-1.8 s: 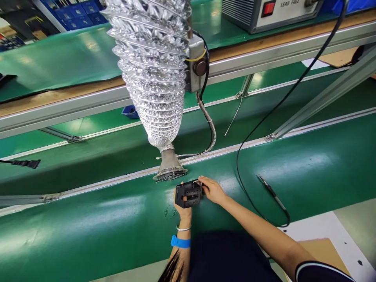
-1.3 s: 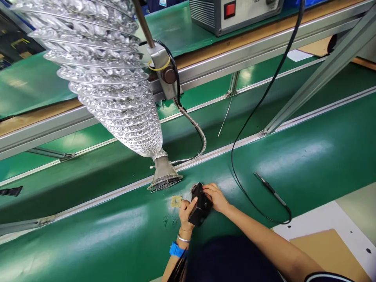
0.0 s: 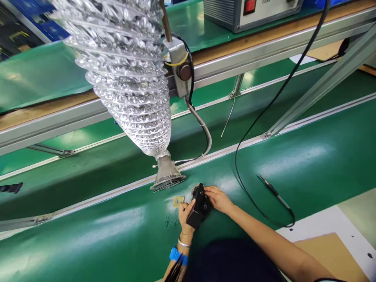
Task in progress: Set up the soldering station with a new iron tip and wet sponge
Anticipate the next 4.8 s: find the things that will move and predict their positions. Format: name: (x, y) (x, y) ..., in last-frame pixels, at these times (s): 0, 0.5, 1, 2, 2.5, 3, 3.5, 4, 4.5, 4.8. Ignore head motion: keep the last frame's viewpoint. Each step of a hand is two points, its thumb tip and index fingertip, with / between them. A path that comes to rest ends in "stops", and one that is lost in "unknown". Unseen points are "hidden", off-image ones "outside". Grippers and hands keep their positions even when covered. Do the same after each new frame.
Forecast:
black soldering iron stand with tray: (199, 206) (173, 210) (185, 211) (218, 173) stops
bunch of small soldering tips: hidden hidden hidden (209, 223) (224, 198) (216, 191) (211, 186) (206, 181) hidden hidden
left hand: (195, 206)/(193, 201) (167, 209)/(164, 205) unknown
right hand: (209, 194)/(202, 193) (207, 193)/(200, 189) (208, 219)/(198, 194) (223, 187)/(227, 180) (229, 197)/(226, 198) (221, 157)/(217, 155) (211, 157)/(209, 158) (210, 159)/(206, 160) (211, 160)/(210, 163) (210, 160)/(209, 161)

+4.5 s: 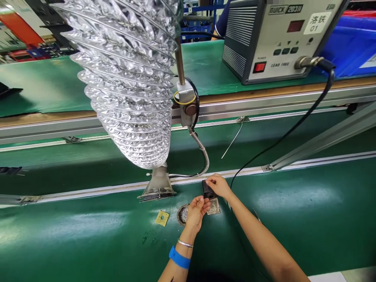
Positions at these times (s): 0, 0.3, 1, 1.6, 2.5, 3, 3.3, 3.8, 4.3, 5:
corded soldering iron: (263, 231) (263, 231) (263, 231) (263, 231) (263, 231) (269, 236) (256, 235) (234, 232) (244, 234) (225, 227)
yellow square sponge: (162, 218) (162, 218) (162, 218) (162, 218) (162, 218) (162, 218) (162, 218) (161, 217) outside (159, 231)
left hand: (204, 198)/(202, 198) (201, 204)/(200, 202) (196, 201)/(200, 201) (185, 198)/(197, 194) (204, 188)/(206, 188) (206, 190)/(207, 188) (178, 204)/(178, 201) (159, 220)/(156, 222) outside (157, 237)/(154, 235)
right hand: (206, 183)/(205, 185) (205, 182)/(204, 183) (207, 182)/(206, 184) (204, 201)/(201, 199) (234, 218)/(232, 216) (264, 233)/(267, 233) unknown

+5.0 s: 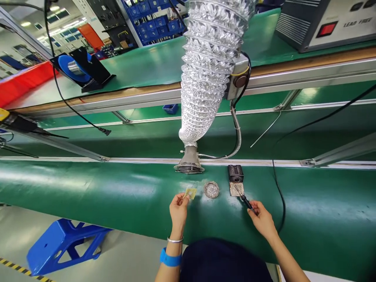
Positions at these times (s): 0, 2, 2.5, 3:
yellow square sponge: (190, 193) (205, 136) (210, 138) (210, 141)
left hand: (189, 195)/(186, 195) (206, 140)/(206, 139) unknown
right hand: (249, 209)/(249, 204) (211, 137)/(212, 133) (211, 140)/(209, 140) (217, 143)/(216, 136)

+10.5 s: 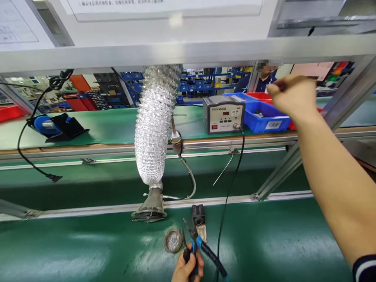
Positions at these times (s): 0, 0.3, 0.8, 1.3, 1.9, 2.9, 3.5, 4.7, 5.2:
corded soldering iron: (187, 255) (204, 266) (201, 270) (193, 277) (203, 278) (209, 257) (209, 262) (212, 257) (213, 260)
blue and black pliers: (200, 244) (216, 253) (234, 269) outside (225, 281) (229, 255) stops
left hand: (192, 252)/(195, 249) (211, 260)/(213, 260) (205, 269)/(205, 278) (199, 280)/(197, 279) (210, 279)/(203, 279) (216, 254)/(210, 256) (212, 251)/(212, 256) (219, 251)/(211, 252) (217, 249)/(215, 255)
right hand: (267, 91)/(276, 103) outside/(207, 259) outside/(226, 269) outside outside (241, 266)/(226, 256) (241, 268)/(223, 255) (241, 264)/(223, 249) (242, 267)/(224, 253)

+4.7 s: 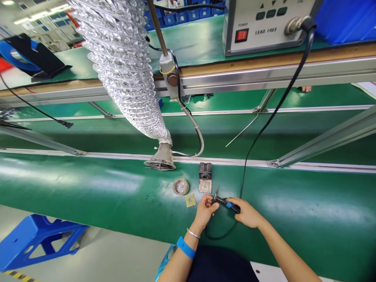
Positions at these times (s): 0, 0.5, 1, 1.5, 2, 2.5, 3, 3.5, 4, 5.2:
corded soldering iron: (212, 206) (213, 208) (213, 210) (213, 211) (213, 212) (214, 212) (212, 213) (212, 209) (209, 211) (206, 212)
blue and black pliers: (229, 204) (230, 206) (230, 206) (231, 207) (231, 208) (232, 208) (232, 207) (233, 201) (232, 199) (221, 169)
left hand: (219, 204)/(212, 202) (218, 202)/(216, 204) (215, 201)/(218, 207) (217, 203)/(215, 206) (214, 202)/(217, 207) (214, 202)/(219, 208) (212, 202)/(218, 208) (218, 207)/(214, 209) (214, 207)/(212, 212) (206, 205)/(208, 211)
right hand: (239, 216)/(225, 201) (240, 218)/(224, 204) (241, 218)/(225, 204) (242, 218)/(226, 205) (242, 220)/(225, 205) (243, 220)/(227, 206) (242, 219)/(227, 205) (242, 215)/(229, 204) (239, 210)/(232, 202) (225, 177)/(220, 171)

